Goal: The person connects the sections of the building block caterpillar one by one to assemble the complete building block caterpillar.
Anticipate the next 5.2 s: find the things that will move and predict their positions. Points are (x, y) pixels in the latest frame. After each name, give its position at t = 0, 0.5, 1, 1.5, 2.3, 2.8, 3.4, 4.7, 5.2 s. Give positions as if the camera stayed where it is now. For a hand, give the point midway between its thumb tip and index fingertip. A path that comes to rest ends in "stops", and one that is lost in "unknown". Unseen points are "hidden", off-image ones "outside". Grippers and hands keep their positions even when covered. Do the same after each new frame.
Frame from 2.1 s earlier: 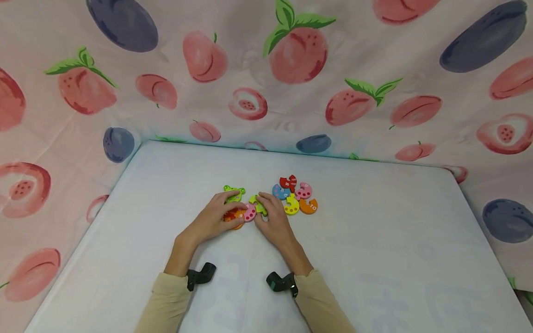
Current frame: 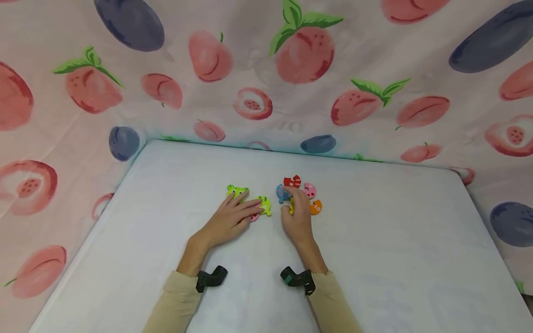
blue caterpillar segment: (282, 192) (282, 192) (282, 192) (283, 193) (283, 199) (283, 201) (284, 203) (268, 209) (267, 209)
yellow caterpillar segment: (291, 207) (292, 205) (298, 204) (308, 211) stops
right hand: (285, 197) (289, 196) (294, 196) (283, 200) (286, 204) (289, 203) (283, 200) (266, 207) (265, 207)

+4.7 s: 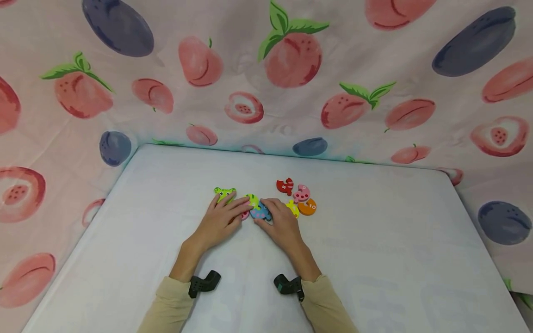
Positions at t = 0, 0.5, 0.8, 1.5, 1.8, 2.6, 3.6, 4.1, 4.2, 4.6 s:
yellow caterpillar segment: (292, 208) (292, 208) (292, 208) (292, 208) (292, 208) (292, 208) (292, 208) (292, 208) (292, 208) (280, 219)
left hand: (248, 210) (248, 210) (248, 211) (248, 210) (248, 210) (248, 211) (250, 210) (258, 211) stops
right hand: (258, 210) (258, 209) (258, 210) (258, 210) (258, 210) (258, 210) (258, 211) (277, 212) (284, 214) (282, 219)

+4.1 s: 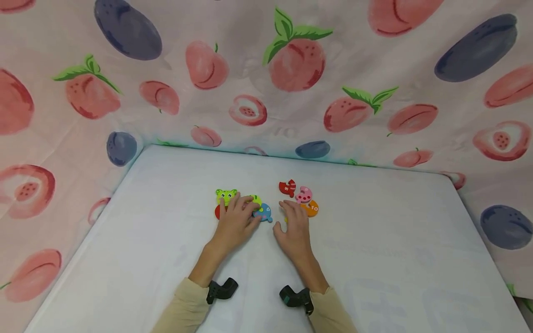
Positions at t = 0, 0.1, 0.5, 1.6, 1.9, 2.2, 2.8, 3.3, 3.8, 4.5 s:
yellow caterpillar segment: (287, 219) (287, 219) (285, 219) (283, 222) (273, 224) stops
right hand: (279, 213) (286, 216) (285, 220) (282, 219) (272, 221) stops

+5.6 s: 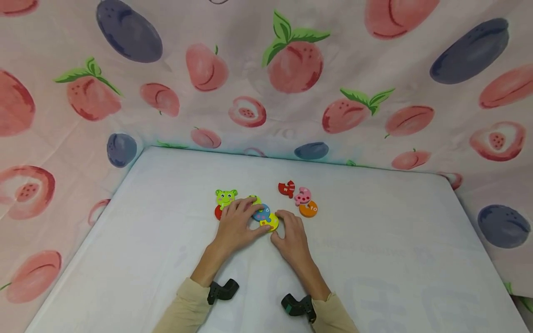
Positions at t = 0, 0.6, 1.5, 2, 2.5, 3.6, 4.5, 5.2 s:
red caterpillar segment: (286, 189) (286, 189) (286, 189) (286, 189) (287, 189) (279, 205) stops
pink caterpillar segment: (303, 196) (303, 196) (303, 196) (309, 183) (311, 179) stops
orange caterpillar tail segment: (308, 210) (308, 210) (308, 210) (320, 201) stops
right hand: (276, 222) (276, 222) (283, 213) (290, 190) (287, 186) (276, 198) (278, 198) (277, 205)

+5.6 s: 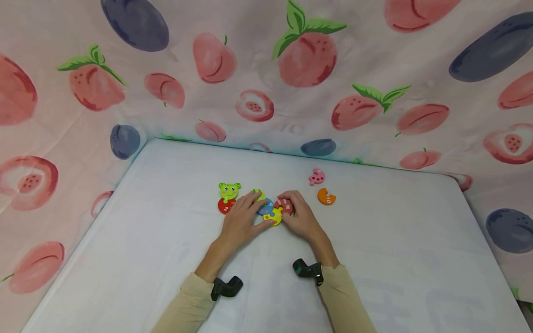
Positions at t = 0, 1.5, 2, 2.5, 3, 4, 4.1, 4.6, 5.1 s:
orange caterpillar tail segment: (326, 196) (326, 196) (326, 196) (326, 196) (326, 196) (326, 196) (326, 196) (326, 196) (344, 196)
right hand: (282, 205) (281, 205) (283, 206) (282, 206) (282, 205) (293, 196) (296, 195) (303, 192) (316, 180)

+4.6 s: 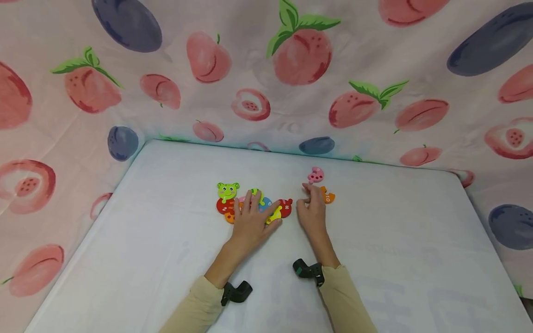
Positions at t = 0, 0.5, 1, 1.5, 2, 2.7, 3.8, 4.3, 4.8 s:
pink caterpillar segment: (316, 175) (316, 175) (316, 175) (316, 177) (312, 176) (295, 201) stops
orange caterpillar tail segment: (328, 196) (343, 195) stops
right hand: (302, 191) (315, 179) (315, 172) (316, 174) (311, 175) (294, 201) (292, 202) stops

